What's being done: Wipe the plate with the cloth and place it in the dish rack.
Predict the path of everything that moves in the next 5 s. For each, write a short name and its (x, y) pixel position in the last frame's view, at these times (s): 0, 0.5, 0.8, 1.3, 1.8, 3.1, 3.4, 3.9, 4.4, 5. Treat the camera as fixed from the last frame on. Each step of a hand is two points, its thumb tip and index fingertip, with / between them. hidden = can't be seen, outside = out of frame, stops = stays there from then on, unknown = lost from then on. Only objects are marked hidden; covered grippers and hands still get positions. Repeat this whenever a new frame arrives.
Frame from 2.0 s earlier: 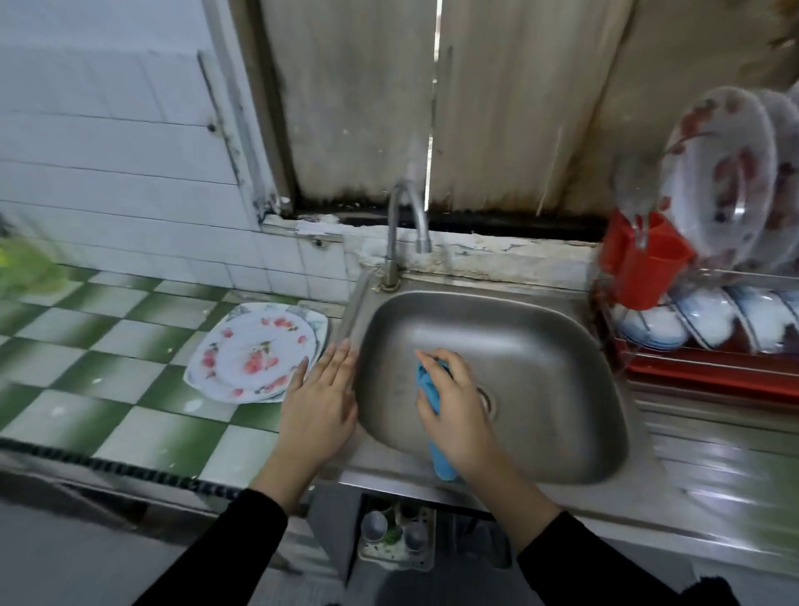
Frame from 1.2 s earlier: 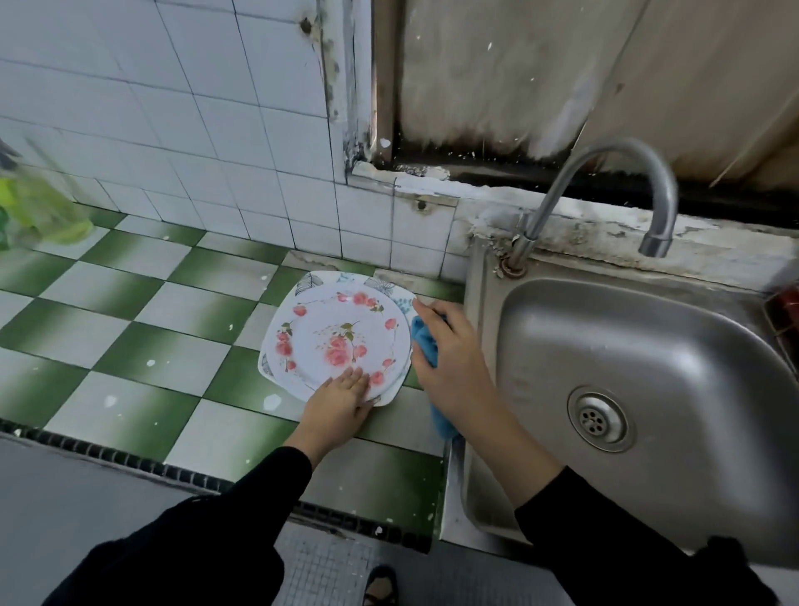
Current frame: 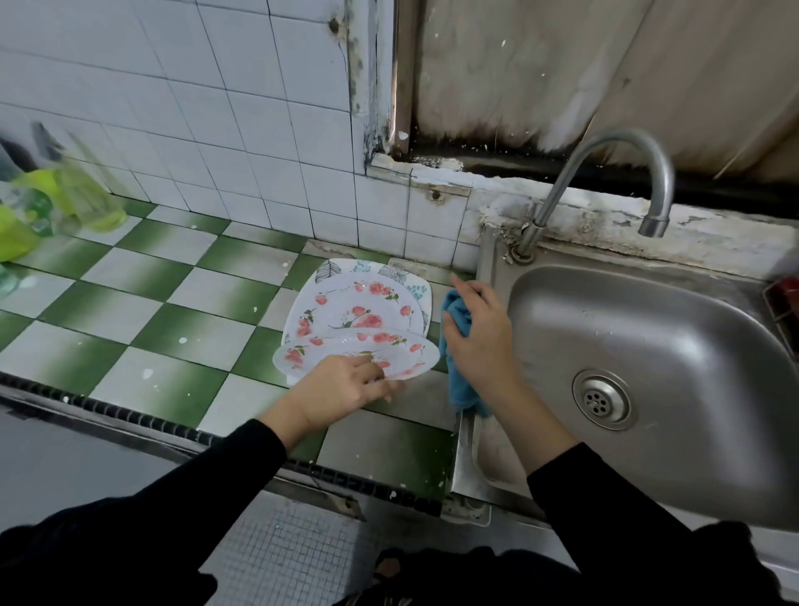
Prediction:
blue cloth: (459, 350) (435, 295) (406, 266) (426, 257) (462, 199) (386, 277) (546, 258) (511, 257) (610, 235) (505, 289)
round white plate with pink roses: (357, 354) (349, 302) (350, 227) (384, 235) (452, 252) (444, 240) (429, 226) (422, 211) (439, 217) (439, 305)
left hand: (378, 381)/(402, 373) (312, 250)/(313, 228) (222, 200)/(222, 166) (241, 212)/(230, 171) (336, 204)/(313, 152) (316, 194)/(327, 160) (281, 184)/(288, 143) (268, 171)/(275, 124) (234, 204)/(279, 200) (328, 239)/(335, 185)
right hand: (448, 310)/(455, 272) (443, 270)/(459, 228) (419, 223)/(427, 180) (412, 226)/(399, 166) (463, 123)/(451, 62) (382, 298)/(354, 239) (564, 205)/(598, 141) (519, 221)/(552, 155) (632, 138)/(648, 195) (501, 204)/(493, 185)

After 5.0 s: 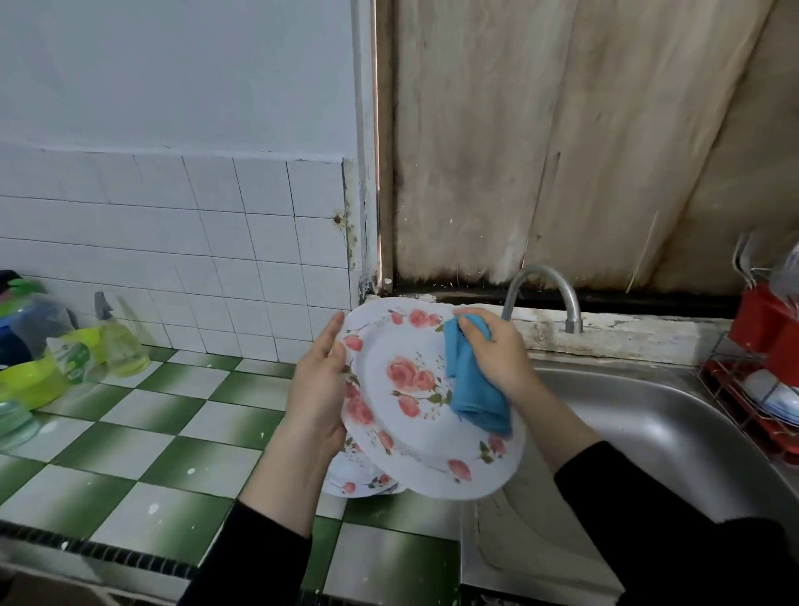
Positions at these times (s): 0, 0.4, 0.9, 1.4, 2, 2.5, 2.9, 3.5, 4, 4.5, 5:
blue cloth: (473, 377) (404, 408) (389, 384) (375, 389) (424, 402) (369, 430) (431, 325) (333, 414) (401, 342) (425, 379) (407, 409)
round white plate with pink roses: (427, 397) (407, 387) (416, 400) (413, 395) (379, 376) (386, 371) (409, 397) (368, 377) (375, 390) (373, 398) (382, 385)
left hand: (344, 346)/(348, 313) (320, 339)/(330, 311) (338, 342)/(352, 312) (335, 342)/(348, 312) (305, 332)/(310, 299) (314, 332)/(321, 301) (345, 349)/(352, 318) (290, 345)/(295, 316) (292, 357)/(298, 327) (295, 368)/(297, 340) (305, 351)/(307, 321)
right hand: (459, 318)/(452, 307) (399, 393)/(395, 340) (374, 346)/(379, 299) (377, 338)/(391, 295) (419, 364)/(427, 321) (368, 431)/(357, 380) (426, 300)/(466, 275) (330, 414)/(326, 362) (386, 330)/(402, 290) (420, 352)/(432, 313) (403, 388)/(408, 344)

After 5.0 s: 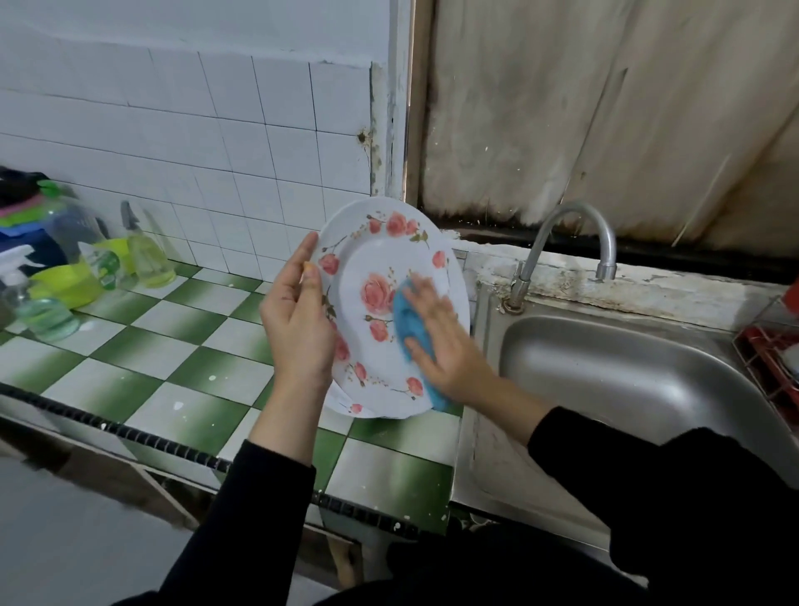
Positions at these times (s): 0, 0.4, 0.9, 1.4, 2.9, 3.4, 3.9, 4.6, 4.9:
blue cloth: (415, 337) (393, 264) (462, 311) (386, 351) (552, 335) (734, 402) outside outside outside
round white plate with pink roses: (390, 307) (426, 317) (400, 306) (415, 297) (483, 292) (618, 338) (784, 391) outside outside
left hand: (312, 264)/(316, 232) (347, 264)/(353, 233) (318, 257)/(328, 226) (338, 248)/(350, 215) (398, 244)/(407, 214) (513, 292)/(522, 260) (624, 357)/(623, 332) outside outside
right hand: (413, 317)/(422, 273) (378, 256)/(401, 212) (454, 291)/(460, 250) (387, 352)/(383, 302) (536, 318)/(548, 272) (729, 350)/(735, 307) outside outside outside

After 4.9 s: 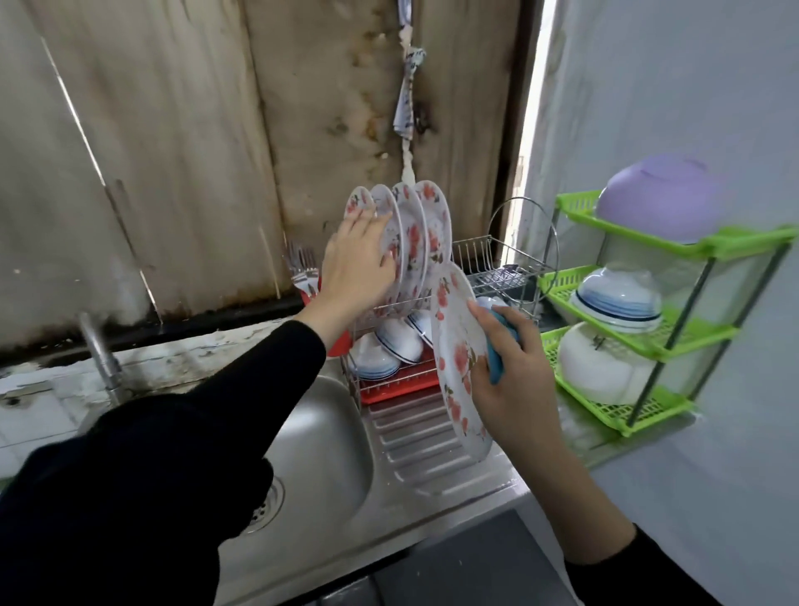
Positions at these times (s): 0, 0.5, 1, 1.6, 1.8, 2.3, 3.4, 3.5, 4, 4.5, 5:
blue cloth: (498, 350) (530, 266) (543, 235) (519, 198) (506, 204) (479, 234) (481, 262) (478, 274) (437, 355) (309, 430) (65, 535)
round white plate with pink roses: (462, 360) (482, 290) (500, 258) (479, 204) (469, 207) (446, 222) (454, 221) (454, 221) (454, 221) (454, 221) hidden
left hand: (382, 249)/(381, 207) (368, 234)/(355, 210) (365, 239)/(355, 217) (364, 240)/(355, 223) (364, 241)/(356, 225) (365, 239)/(357, 223) (364, 240)/(356, 226) (364, 241)/(357, 225) (345, 294)/(338, 265) (220, 428)/(209, 394) outside
right hand: (483, 357)/(478, 298) (514, 275)/(513, 207) (529, 243)/(532, 180) (507, 208)/(517, 161) (497, 215)/(503, 172) (469, 241)/(474, 208) (461, 264)/(489, 230) (462, 273)/(488, 244) (425, 345)/(440, 316) (293, 429)/(298, 391) (57, 528)/(58, 488)

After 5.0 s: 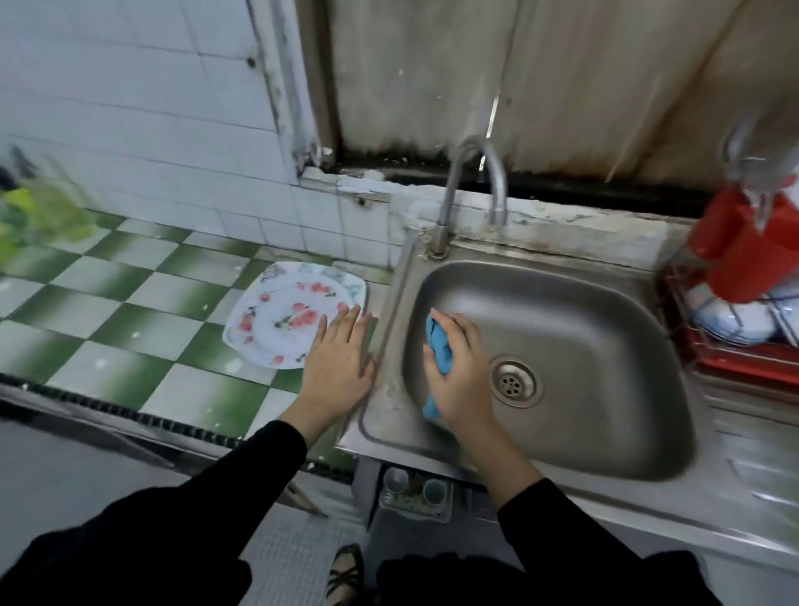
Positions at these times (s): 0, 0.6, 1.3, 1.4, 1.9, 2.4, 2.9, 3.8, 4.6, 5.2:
blue cloth: (437, 356) (343, 312) (342, 318) (339, 320) (337, 319) (268, 299) (221, 288) (234, 244) (365, 188) (367, 206)
round white plate with pink roses: (292, 320) (288, 318) (282, 331) (278, 334) (265, 335) (249, 286) (254, 255) (290, 258) (251, 227) (264, 259)
left hand: (370, 356)/(363, 321) (304, 368)/(310, 337) (284, 381)/(319, 367) (275, 386)/(312, 368) (255, 359)/(289, 330) (212, 268)/(192, 232) (143, 210)/(124, 178) (175, 189)/(150, 154) (93, 168)/(66, 133) (148, 211)/(131, 174)
right hand: (432, 348)/(437, 315) (336, 306)/(339, 278) (332, 308)/(336, 282) (329, 311)/(333, 284) (326, 304)/(330, 274) (255, 284)/(254, 252) (196, 253)/(176, 200) (222, 187)/(194, 134) (371, 152)/(353, 105) (371, 149)/(409, 92)

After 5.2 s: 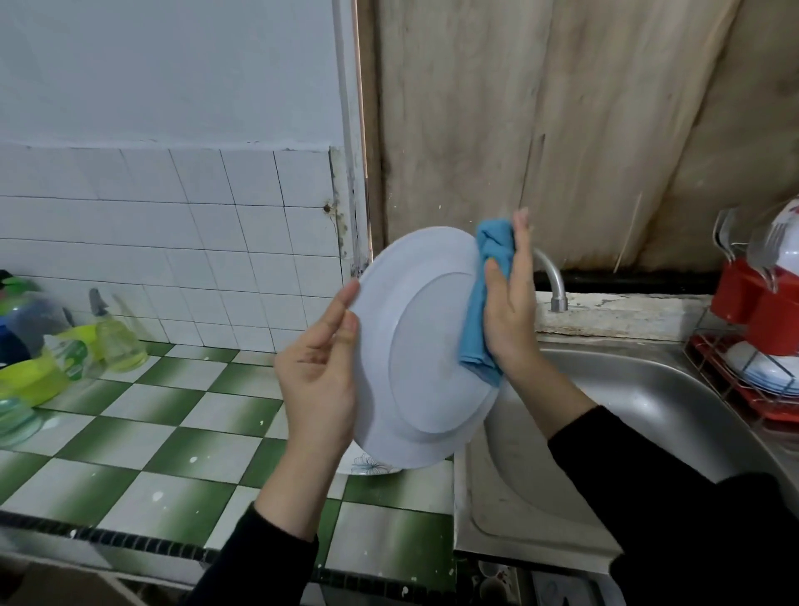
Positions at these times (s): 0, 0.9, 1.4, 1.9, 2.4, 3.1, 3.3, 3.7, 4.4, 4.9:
blue cloth: (484, 300) (428, 344) (448, 289) (524, 342) (510, 354) (455, 319) (405, 308) (457, 280) (375, 362) (365, 390)
round white plate with pink roses: (424, 347) (413, 327) (442, 335) (438, 318) (417, 366) (406, 348) (413, 336) (417, 336) (404, 332) (387, 327)
left hand: (349, 314)/(352, 287) (335, 302)/(325, 273) (373, 302)/(379, 272) (338, 285)/(363, 278) (320, 330)/(329, 312) (333, 310)/(340, 275) (342, 304)/(349, 269) (348, 304)/(356, 273) (318, 308)/(324, 275) (304, 306)/(307, 275)
right hand: (489, 258)/(514, 218) (431, 318)/(436, 270) (444, 269)/(456, 220) (527, 299)/(533, 314) (490, 308)/(479, 317) (448, 299)/(467, 265) (388, 330)/(406, 282) (447, 266)/(477, 236) (387, 373)/(370, 325) (386, 385)/(375, 335)

